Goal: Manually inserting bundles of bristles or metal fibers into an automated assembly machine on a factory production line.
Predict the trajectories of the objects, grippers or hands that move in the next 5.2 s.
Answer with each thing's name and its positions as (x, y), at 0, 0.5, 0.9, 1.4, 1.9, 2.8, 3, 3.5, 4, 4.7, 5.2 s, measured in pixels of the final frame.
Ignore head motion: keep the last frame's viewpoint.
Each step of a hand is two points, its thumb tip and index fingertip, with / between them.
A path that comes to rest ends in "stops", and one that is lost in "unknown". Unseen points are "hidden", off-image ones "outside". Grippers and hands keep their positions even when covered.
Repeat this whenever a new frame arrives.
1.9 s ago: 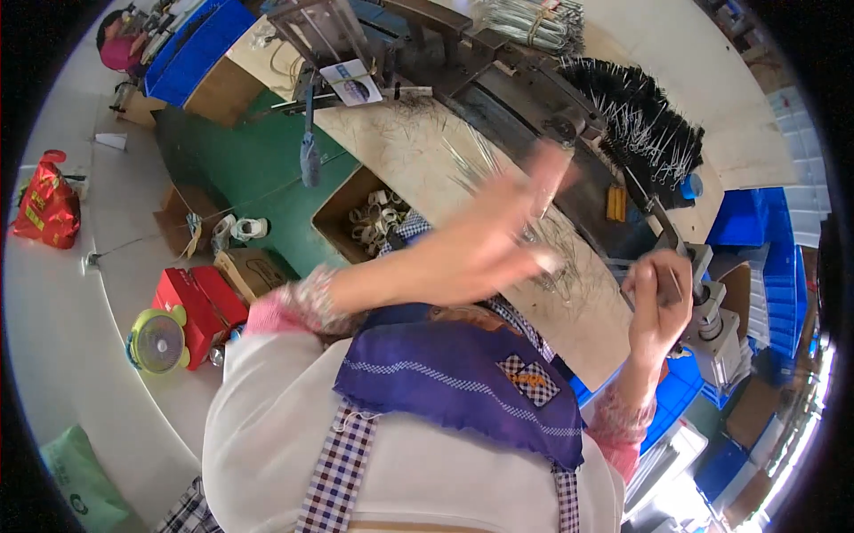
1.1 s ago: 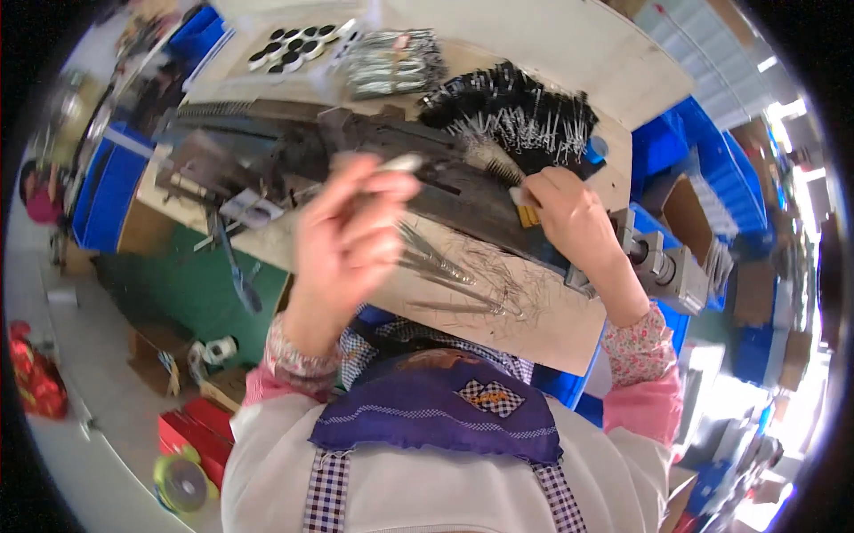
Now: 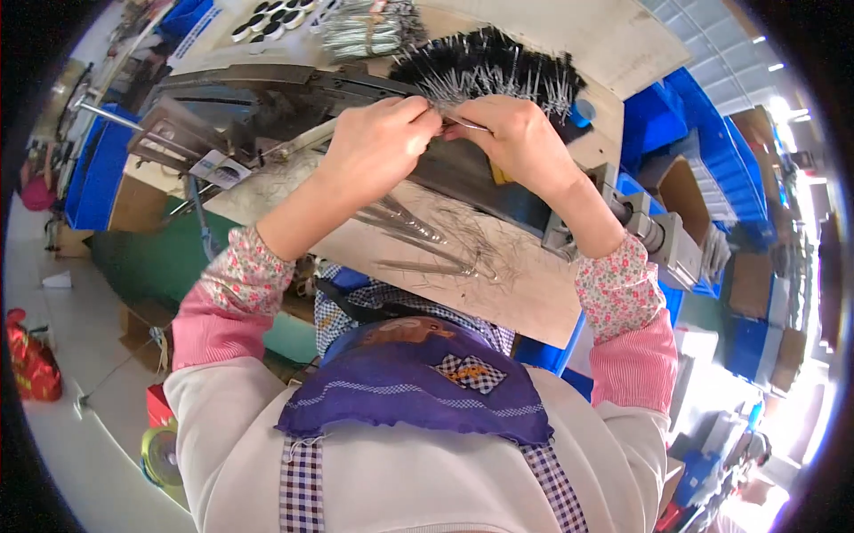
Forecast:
yellow bristle holder: (499, 175) (499, 175) (499, 194) (498, 221) (496, 250) (474, 127) (470, 119) (448, 119) stops
tape-wrapped clamp lever: (307, 139) (335, 123) (373, 150) (402, 163) stops
flat metal comb: (471, 124) (451, 103) (445, 108) (484, 170) (518, 237) (499, 98) (496, 94) (466, 105) (471, 112) (493, 81) hidden
folded metal wire: (442, 117) (426, 102) (424, 107) (477, 131) stops
bundle of black bristles: hidden hidden hidden (258, 163) (315, 142) (461, 112) (464, 126) (452, 123) stops
left hand: (417, 134)/(427, 127) (326, 89)/(358, 109) (376, 130)/(397, 141) (262, 169)/(284, 179) (391, 167)/(406, 188) (458, 122)/(471, 147) (445, 108)/(499, 135) (396, 109)/(473, 121) (400, 101)/(469, 112) (387, 102)/(457, 110) (417, 100)/(446, 123)
right hand: (460, 134)/(458, 119) (438, 110)/(440, 103) (438, 117)/(436, 110) (501, 184)/(496, 162) (502, 231)/(522, 229) (484, 114)/(475, 113) (482, 111)/(472, 109) (486, 122)/(475, 104) (491, 121)/(484, 110) (500, 89)/(498, 73) (486, 136)/(486, 125)

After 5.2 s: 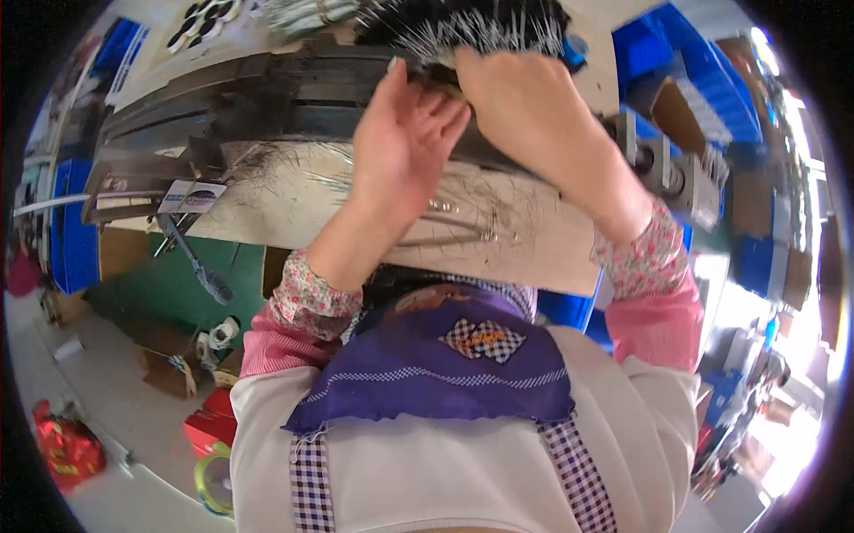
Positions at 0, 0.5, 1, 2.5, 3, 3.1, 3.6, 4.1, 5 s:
yellow bristle holder: (443, 83) (483, 120) stops
tape-wrapped clamp lever: (396, 141) (396, 141) (396, 141) (396, 141) (396, 141) (396, 141) (301, 120) (298, 115) (390, 144)
blue-handled lever: (212, 284) (212, 284) (171, 296) (209, 287) stops
flat metal comb: hidden hidden hidden hidden (509, 94) (482, 78) (456, 73) (456, 70) hidden
folded metal wire: hidden hidden (548, 169) (476, 222) (476, 77) (454, 74) (426, 69) (421, 64) (464, 86)
left hand: (399, 65)/(438, 85) (451, 175)/(471, 148) (182, 289)/(144, 298) (478, 228)/(489, 236) (470, 100)/(465, 101) (430, 86)/(435, 83) (297, 89)/(341, 109) (275, 78)/(337, 82) (316, 176)/(332, 193)
right hand: (486, 92)/(484, 80) (511, 242)/(516, 231) (620, 186)/(622, 181) (414, 53)/(420, 56) (506, 106)/(504, 89) (481, 95)/(478, 81) (441, 80)/(441, 69) (440, 76)/(442, 69) (480, 152)/(471, 122)

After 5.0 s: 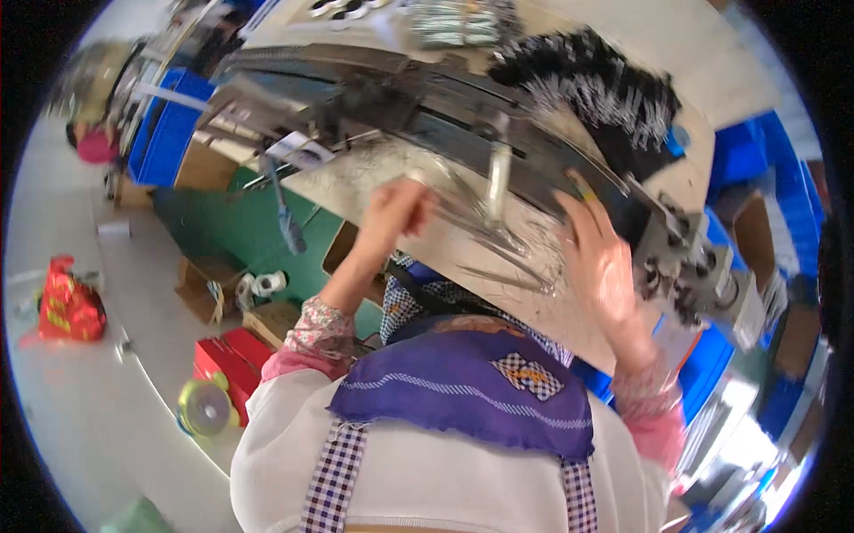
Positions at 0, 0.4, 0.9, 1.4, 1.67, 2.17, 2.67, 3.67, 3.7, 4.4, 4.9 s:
yellow bristle holder: (580, 184) (567, 199) (570, 172) (574, 137) (570, 142) (562, 140) (558, 145) (551, 128) (551, 128) (579, 195) (579, 188)
flat metal comb: hidden hidden hidden hidden (598, 123) (581, 127) (563, 133) (571, 121) (567, 127) (549, 296) (559, 290)
bundle of black bristles: hidden (352, 145) (445, 133) (573, 136) (562, 129) (564, 143) (553, 140) (551, 131) (551, 131) (573, 150) (573, 150)
left hand: (420, 180)/(428, 201) (350, 143)/(371, 153) (615, 187)/(603, 215) (565, 144)/(572, 166) (557, 137)/(568, 162) (504, 100)/(579, 130) (500, 128)/(565, 138) (486, 114)/(551, 135) (486, 115)/(548, 137) (573, 183)/(580, 182) (327, 205)/(304, 190)
right hand: (569, 213)/(570, 184) (571, 190)/(586, 187) (570, 228)/(584, 217) (593, 134)/(580, 114) (584, 139)/(573, 124) (640, 143)/(627, 113) (587, 143)/(581, 131) (595, 151)/(596, 133) (591, 154)/(592, 135) (558, 300)/(556, 285) (548, 295)/(556, 285)

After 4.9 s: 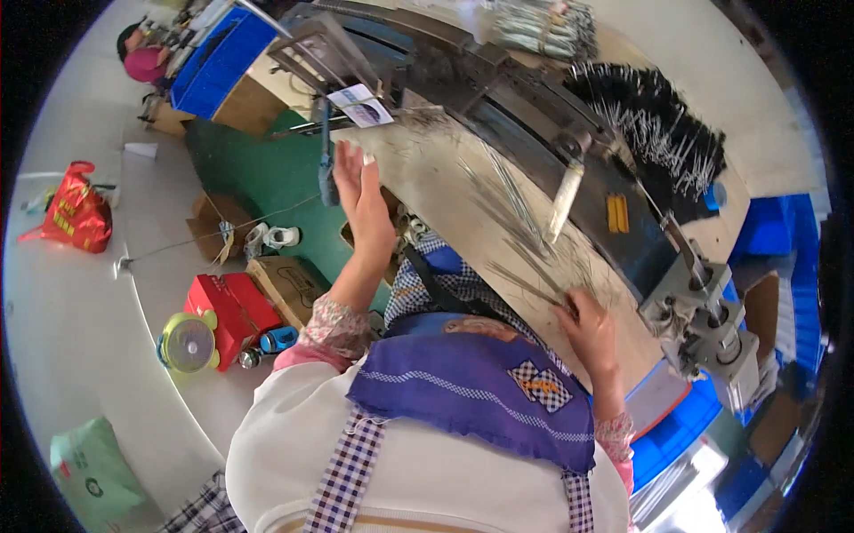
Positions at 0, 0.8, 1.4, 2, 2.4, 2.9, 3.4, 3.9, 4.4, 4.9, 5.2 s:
tape-wrapped clamp lever: (564, 200) (564, 200) (564, 200) (564, 200) (564, 200) (564, 200) (564, 200) (564, 200) (566, 188) (567, 176) (551, 179)
blue-handled lever: (327, 183) (327, 183) (327, 183) (305, 173) (333, 180) stops
flat metal comb: (572, 306) hidden hidden hidden (715, 293) hidden hidden hidden (643, 142) (599, 138) hidden
folded metal wire: hidden (543, 277) (615, 268) (649, 306) (626, 286) (605, 190) (627, 204) (644, 216) (623, 142) (596, 131) (630, 169)
bundle of black bristles: (624, 171) (624, 171) (624, 171) (624, 171) (624, 171) (640, 188) hidden hidden hidden hidden hidden
left hand: (374, 161)/(353, 143) (371, 123)/(387, 129) (336, 103)/(301, 103) (319, 171)/(271, 155) (597, 298)/(609, 263) (603, 211)/(596, 235) (452, 198)/(466, 212) (617, 226)/(603, 233) (559, 139)/(566, 147) (573, 178)/(577, 190) (475, 152)/(474, 178)
right hand: (560, 308)/(570, 300) (568, 308)/(577, 304) (635, 324)/(632, 325) (708, 303)/(687, 314) (693, 262)/(694, 253) (670, 216)/(664, 193) (634, 154)/(639, 154) (661, 215)/(670, 205) (619, 141)/(622, 124) (593, 144)/(594, 137) (600, 211)/(604, 195)

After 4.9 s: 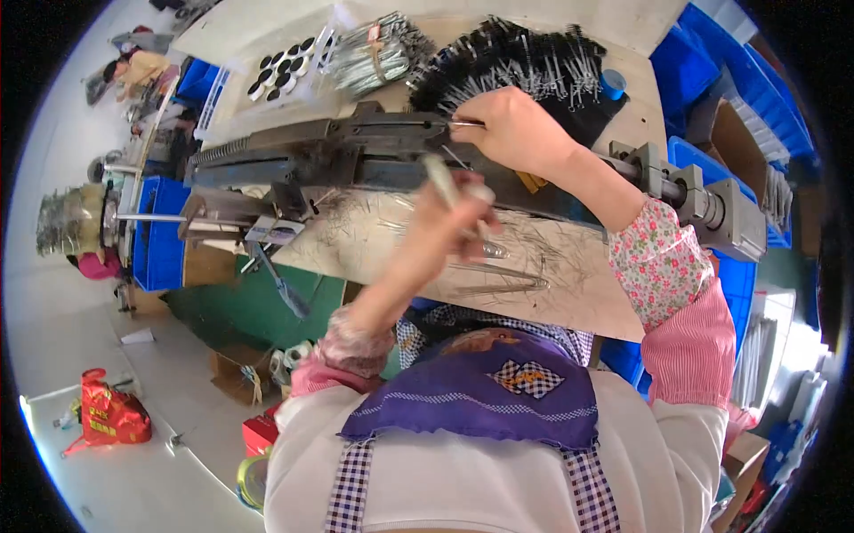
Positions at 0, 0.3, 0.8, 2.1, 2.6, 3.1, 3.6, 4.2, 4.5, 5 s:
yellow bristle holder: (532, 180) (532, 180) (557, 219) (535, 115) (512, 129) (473, 127) (483, 139) (483, 138) (477, 131) (479, 132)
flat metal comb: (466, 123) hidden hidden (545, 97) (528, 85) (493, 128) (480, 124) (475, 121) (488, 119) (506, 86)
folded metal wire: (444, 127) (523, 141) stops
bundle of black bristles: hidden hidden (322, 196) (501, 123) (492, 119) (486, 128) (480, 138) stops
left hand: (455, 179)/(471, 184) (382, 204)/(396, 224) (327, 199)/(346, 202) (517, 137)/(531, 156) (489, 131)/(510, 149) (429, 124)/(499, 118) (434, 139)/(493, 126) (426, 131)/(494, 122) (425, 128)/(488, 118) (417, 135)/(487, 129)
right hand: (463, 133)/(462, 125) (508, 184)/(502, 169) (556, 204)/(574, 203) (543, 107)/(534, 97) (512, 115)/(501, 108) (538, 134)/(505, 107) (509, 126)/(498, 117) (512, 125)/(492, 114) (515, 125)/(504, 113) (518, 102)/(508, 80)

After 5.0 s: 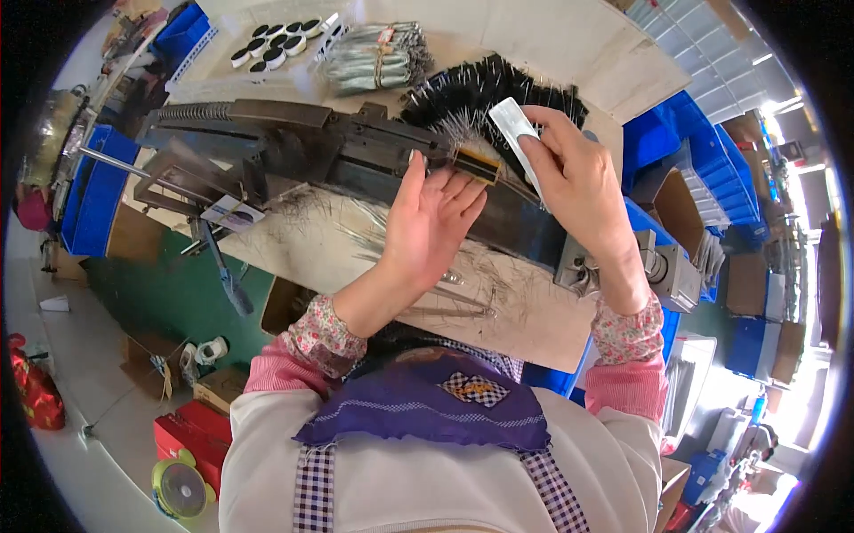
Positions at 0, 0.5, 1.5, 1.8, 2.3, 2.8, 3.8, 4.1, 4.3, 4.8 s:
yellow bristle holder: (475, 165) (478, 171) (499, 237) stops
tape-wrapped clamp lever: (426, 216) (426, 216) (426, 216) (426, 216) (429, 217) (350, 179) (343, 180) (341, 181) (361, 184) (426, 216)
blue-handled lever: (236, 293) (236, 293) (194, 293) (226, 300) stops
flat metal comb: (516, 131) (521, 203) (520, 294) (589, 280) (550, 243) (508, 208) (494, 173) (467, 154) (462, 163) (500, 254)
folded metal wire: hidden hidden hidden hidden hidden (276, 170) (452, 151) (442, 148) (437, 158) (486, 171)
left hand: (413, 153)/(477, 162) (434, 142)/(478, 162) (202, 293)/(163, 279) (423, 292)/(403, 221) (421, 245)/(426, 260) (290, 194)/(298, 197) (420, 177)/(431, 169) (351, 159)/(390, 186) (357, 146)/(408, 171) (300, 205)/(318, 219)
right hand: (523, 148)/(519, 125) (509, 192)/(506, 175) (506, 295)/(510, 290) (564, 273)/(575, 264) (532, 198)/(528, 189) (521, 203)/(518, 197) (487, 167)/(479, 155) (462, 161)/(463, 156) (462, 166)/(459, 162) (500, 236)/(498, 214)

